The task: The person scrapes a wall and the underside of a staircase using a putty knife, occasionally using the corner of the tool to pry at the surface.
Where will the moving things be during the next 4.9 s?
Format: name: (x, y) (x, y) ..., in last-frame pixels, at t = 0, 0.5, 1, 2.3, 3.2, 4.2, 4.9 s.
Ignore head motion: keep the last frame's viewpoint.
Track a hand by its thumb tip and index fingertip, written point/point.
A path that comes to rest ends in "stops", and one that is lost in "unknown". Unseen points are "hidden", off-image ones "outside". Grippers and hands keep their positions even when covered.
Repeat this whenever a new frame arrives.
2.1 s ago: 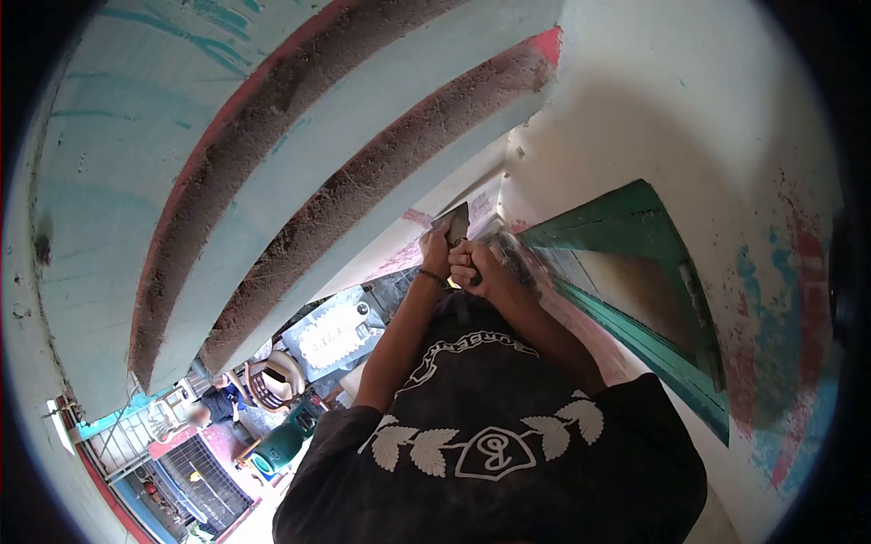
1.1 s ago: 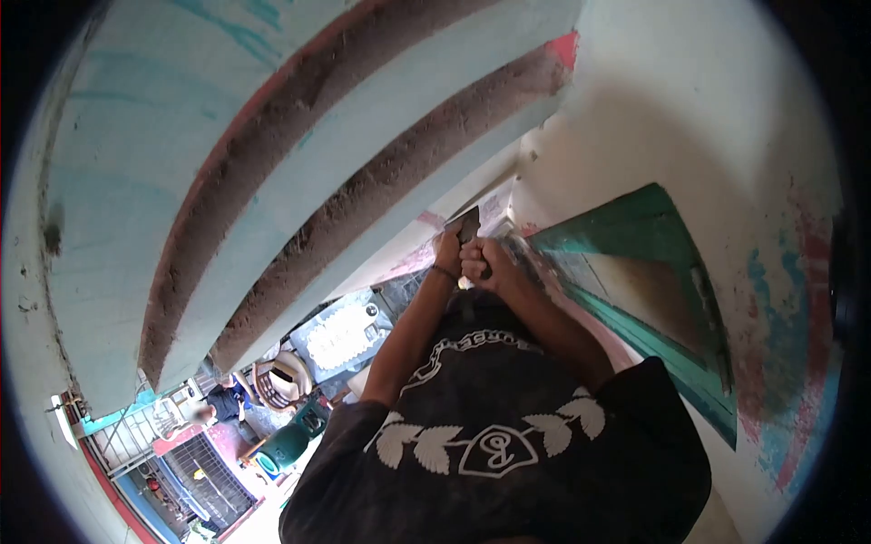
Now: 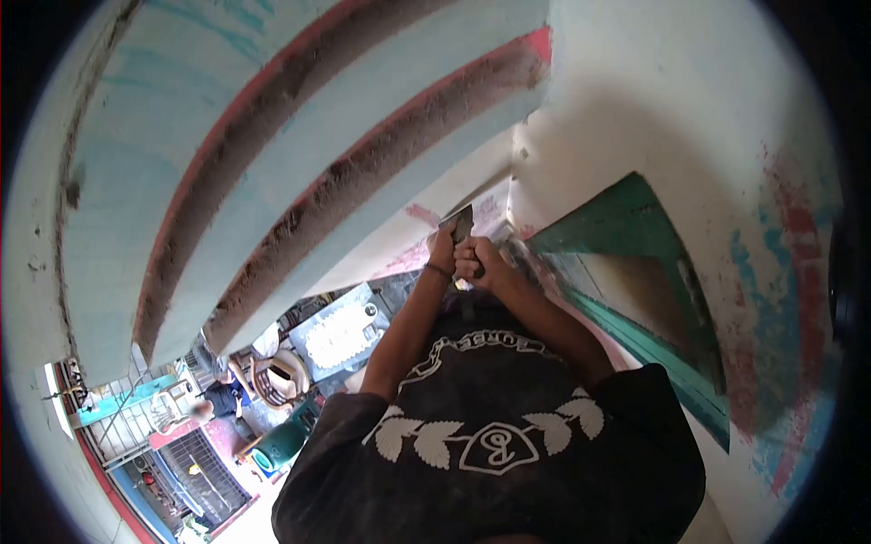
metal putty knife: (463, 233) (461, 237) (460, 236) (479, 242) (450, 253) (421, 242) (422, 244)
left hand: (454, 222)/(461, 232) (454, 226)/(458, 235) (449, 225)/(455, 234) (466, 251)/(455, 253) (426, 277)/(431, 258) (403, 230)/(416, 226) (398, 231)/(410, 225)
right hand: (462, 248)/(476, 254) (458, 249)/(470, 256) (454, 248)/(465, 255) (484, 256)/(484, 257) (470, 269)/(466, 254) (439, 269)/(438, 232) (439, 271)/(438, 234)

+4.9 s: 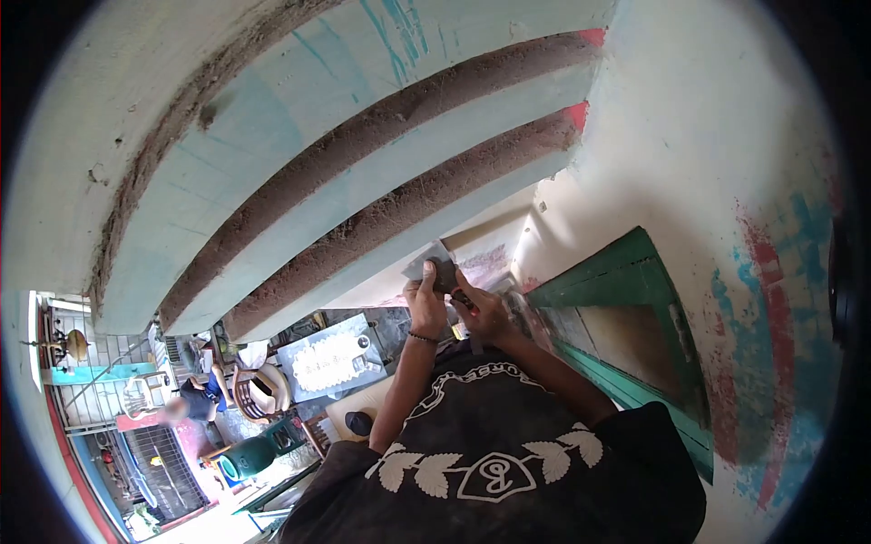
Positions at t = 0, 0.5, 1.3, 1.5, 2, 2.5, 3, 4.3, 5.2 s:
metal putty knife: (444, 276) (439, 272) (442, 280) (442, 279) (440, 272) (443, 284) (450, 291) (489, 284) (477, 251)
left hand: (425, 260)/(436, 257) (423, 259)/(436, 256) (426, 265)/(438, 264) (424, 264)/(435, 264) (421, 256)/(436, 254) (426, 272)/(436, 273) (437, 285)/(442, 287) (470, 280)/(476, 279) (486, 257)/(492, 251)
right hand: (455, 304)/(460, 269) (451, 299)/(457, 263) (456, 309)/(462, 274) (456, 308)/(462, 273) (454, 290)/(457, 256) (450, 302)/(456, 271) (447, 283)/(452, 301) (510, 299)/(510, 277) (471, 276)/(482, 287)

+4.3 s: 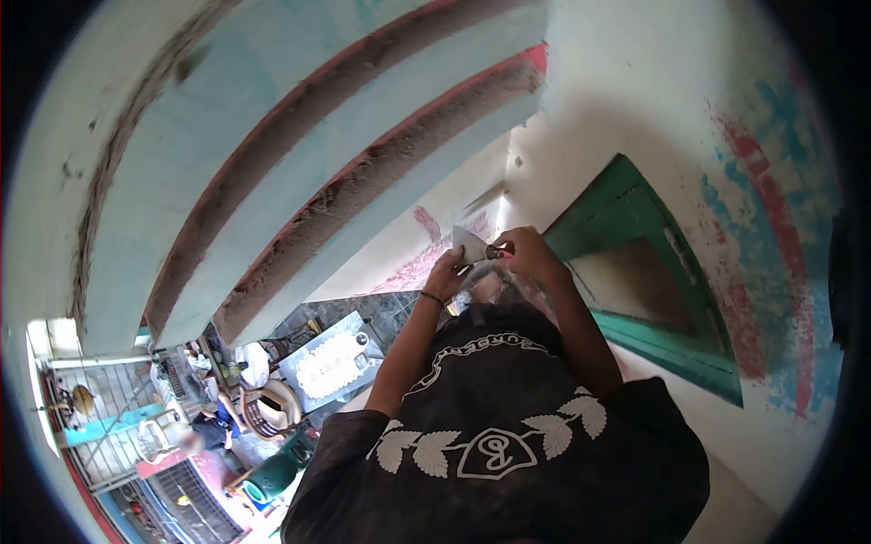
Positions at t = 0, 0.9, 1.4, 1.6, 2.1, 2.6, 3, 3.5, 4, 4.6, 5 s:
metal putty knife: (478, 249) (461, 206) stops
left hand: (457, 249)/(463, 247) (471, 214)/(476, 207) (462, 207)/(465, 203) (468, 220)/(463, 211) (463, 212)/(458, 205) (453, 208)/(458, 209) (468, 219)/(461, 207) (467, 216)/(460, 203) (448, 204)/(463, 210) (451, 206)/(458, 198) (457, 211)/(455, 202)
right hand: (501, 259)/(497, 237) (460, 227)/(472, 238) (472, 223)/(485, 234) (458, 229)/(469, 238) (473, 238)/(486, 248) (470, 243)/(485, 252) (466, 235)/(480, 243) (471, 239)/(487, 250) (473, 256)/(486, 260) (469, 248)/(484, 258) (465, 247)/(479, 255)

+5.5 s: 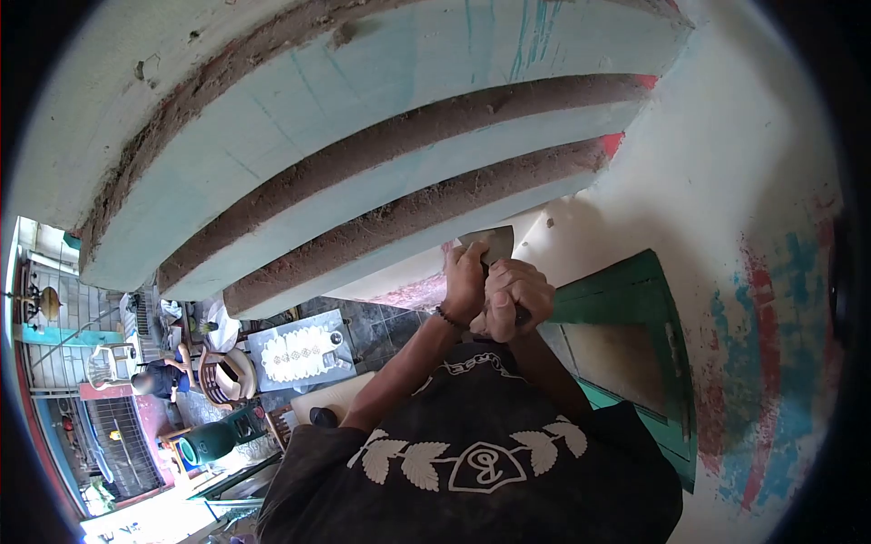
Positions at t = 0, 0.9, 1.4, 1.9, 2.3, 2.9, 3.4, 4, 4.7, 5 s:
left hand: (489, 248)/(486, 240) (496, 263)/(492, 252) (488, 257)/(493, 258) (483, 254)/(487, 248) (484, 247)/(490, 251) (485, 256)/(493, 256) (488, 258)/(488, 257) (483, 246)/(490, 244) stops
right hand: (504, 286)/(510, 295) (494, 279)/(504, 292) (487, 272)/(496, 284) (497, 285)/(506, 299) (506, 282)/(512, 297) (497, 282)/(502, 296) (510, 290)/(514, 305) (497, 288)/(505, 301) (509, 285)/(513, 300) (510, 287)/(516, 302)

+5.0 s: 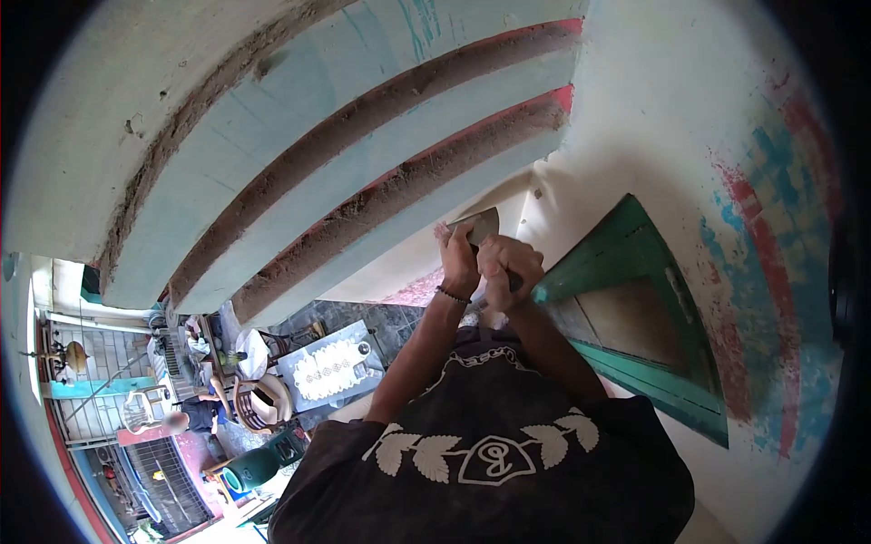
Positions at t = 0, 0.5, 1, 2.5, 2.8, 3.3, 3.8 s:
left hand: (482, 233)/(478, 225) (489, 242)/(482, 229) (485, 240)/(480, 226) (483, 237)/(477, 237) (488, 246)/(481, 247) (484, 254)/(475, 242) (475, 230)/(482, 233)
right hand: (493, 256)/(504, 271) (482, 253)/(489, 264) (474, 256)/(481, 260) (493, 256)/(497, 265) (479, 247)/(488, 260) (475, 255)/(486, 264) (490, 266)/(499, 271)

